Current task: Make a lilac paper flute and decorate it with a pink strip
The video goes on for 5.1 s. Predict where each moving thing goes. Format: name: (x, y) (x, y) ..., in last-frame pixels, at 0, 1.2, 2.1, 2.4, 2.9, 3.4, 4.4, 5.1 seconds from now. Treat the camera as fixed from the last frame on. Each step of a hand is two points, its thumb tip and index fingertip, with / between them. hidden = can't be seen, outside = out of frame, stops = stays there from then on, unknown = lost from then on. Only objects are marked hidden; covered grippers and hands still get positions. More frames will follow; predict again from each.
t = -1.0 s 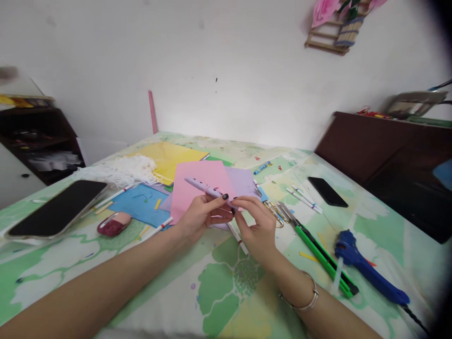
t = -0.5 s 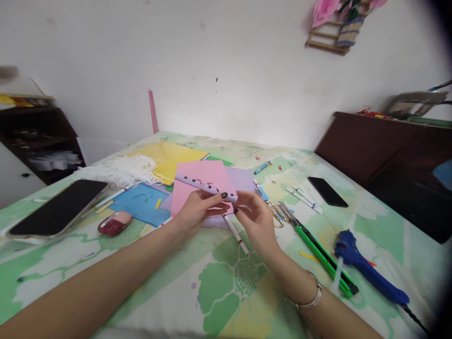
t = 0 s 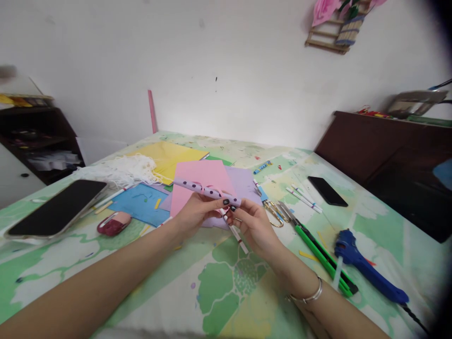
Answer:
lilac paper flute with pink strip: (208, 192) (209, 193) (206, 193) (207, 193) (215, 192) (223, 186) (224, 184) (214, 191)
left hand: (230, 200)/(224, 200) (220, 204)/(228, 203) (208, 211)/(216, 209) (211, 211)/(217, 209) (224, 210)/(226, 208) (223, 193)/(225, 179) (225, 198)/(226, 184) (236, 208)/(238, 204)
right hand: (232, 209)/(231, 204) (230, 212)/(229, 209) (225, 220)/(223, 216) (225, 220)/(222, 215) (219, 226)/(220, 216) (225, 218)/(226, 211) (227, 216)/(228, 210) (244, 210)/(237, 203)

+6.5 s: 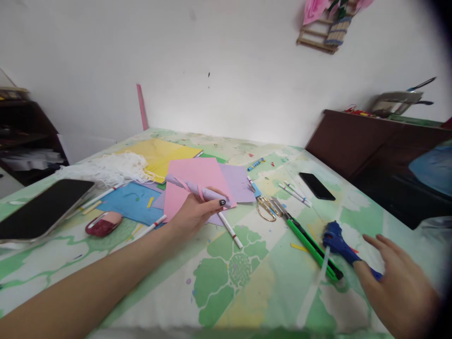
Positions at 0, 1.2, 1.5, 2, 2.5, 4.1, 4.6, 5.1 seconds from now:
lilac paper flute with pink strip: (197, 190) (202, 192) (203, 195) (205, 196) (205, 196) (204, 196) (206, 199) (207, 200)
blue hot glue gun: (337, 241) (343, 255) (300, 254) (286, 252) (285, 251) (341, 233) (329, 238) (329, 238)
left hand: (227, 201)/(227, 197) (230, 209)/(233, 205) (233, 214)/(234, 209) (233, 217)/(235, 212) (233, 216)/(235, 213) (232, 218)/(234, 211) (233, 220)/(235, 215) (234, 222)/(237, 215)
right hand: (358, 260)/(356, 237) (331, 270)/(309, 261) (289, 268)/(277, 263) (279, 266)/(270, 258) (275, 262)/(263, 262) (339, 241)/(345, 243) (250, 223)/(245, 216) (246, 219)/(240, 220)

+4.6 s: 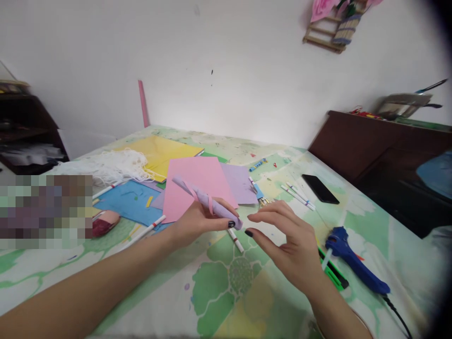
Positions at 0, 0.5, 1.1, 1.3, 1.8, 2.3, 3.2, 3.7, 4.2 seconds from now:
right hand: (253, 228)/(248, 221) (249, 223)/(243, 225) (251, 226)/(247, 228) (249, 227)/(245, 226) (250, 227)/(244, 227) (249, 229)/(242, 228) (253, 233)/(240, 226) (250, 234)/(236, 222) (251, 233)/(239, 219)

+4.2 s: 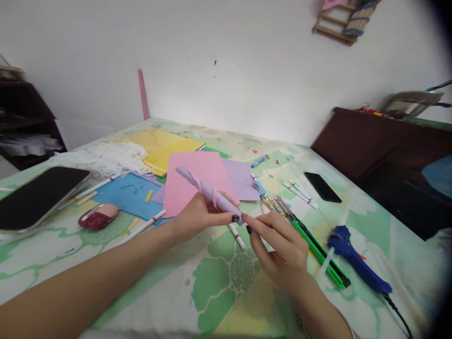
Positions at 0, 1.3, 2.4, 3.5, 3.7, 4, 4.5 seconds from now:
lilac paper flute with pink strip: (210, 193) (229, 190) (238, 195) (235, 193) (234, 192) (235, 192) (226, 196)
left hand: (239, 217)/(238, 212) (242, 219)/(236, 213) (235, 202)/(239, 200) (236, 209)/(239, 202) (237, 208)/(239, 202) (234, 205)/(235, 190) (226, 184)/(226, 189)
right hand: (254, 231)/(244, 216) (234, 221)/(233, 210) (232, 229)/(227, 222) (228, 229)/(227, 222) (229, 228)/(228, 222) (231, 225)/(230, 219) (237, 227)/(233, 222)

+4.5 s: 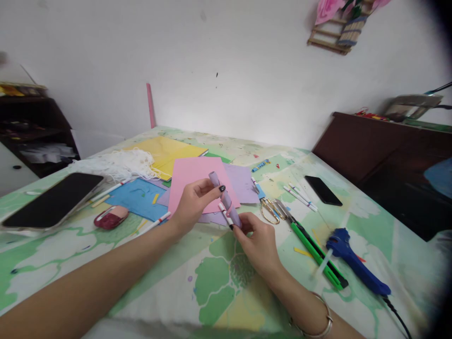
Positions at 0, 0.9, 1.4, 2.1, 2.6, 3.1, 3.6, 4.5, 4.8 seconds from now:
lilac paper flute with pink strip: (225, 199) (223, 201) (223, 201) (226, 197) (232, 193) (235, 194) (234, 195) (232, 196) (230, 201)
left hand: (225, 187)/(225, 191) (221, 184)/(221, 189) (221, 185)/(225, 188) (226, 194)/(230, 193) (234, 208)/(233, 199) (235, 208)/(236, 204) (235, 210)/(233, 201) (234, 210)/(232, 198) (227, 213)/(235, 199)

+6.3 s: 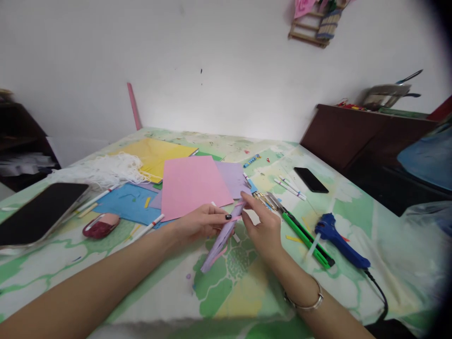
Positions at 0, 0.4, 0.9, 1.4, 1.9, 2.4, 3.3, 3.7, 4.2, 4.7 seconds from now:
lilac paper flute with pink strip: (222, 237) (220, 221) (221, 221) (223, 221) (225, 221) (226, 223) (227, 224) (228, 223) (228, 224) (229, 219)
blue hot glue gun: (330, 232) (330, 232) (329, 231) (311, 233) (273, 237) (271, 236) (268, 243) (268, 244) (261, 254) (241, 267)
left hand: (232, 217)/(236, 226) (228, 207)/(229, 215) (228, 208)/(228, 215) (229, 209)/(230, 215) (232, 211)/(233, 217) (233, 212)/(234, 219) stops
right hand: (248, 210)/(240, 193) (334, 239)/(344, 226) (334, 241)/(339, 231) unknown

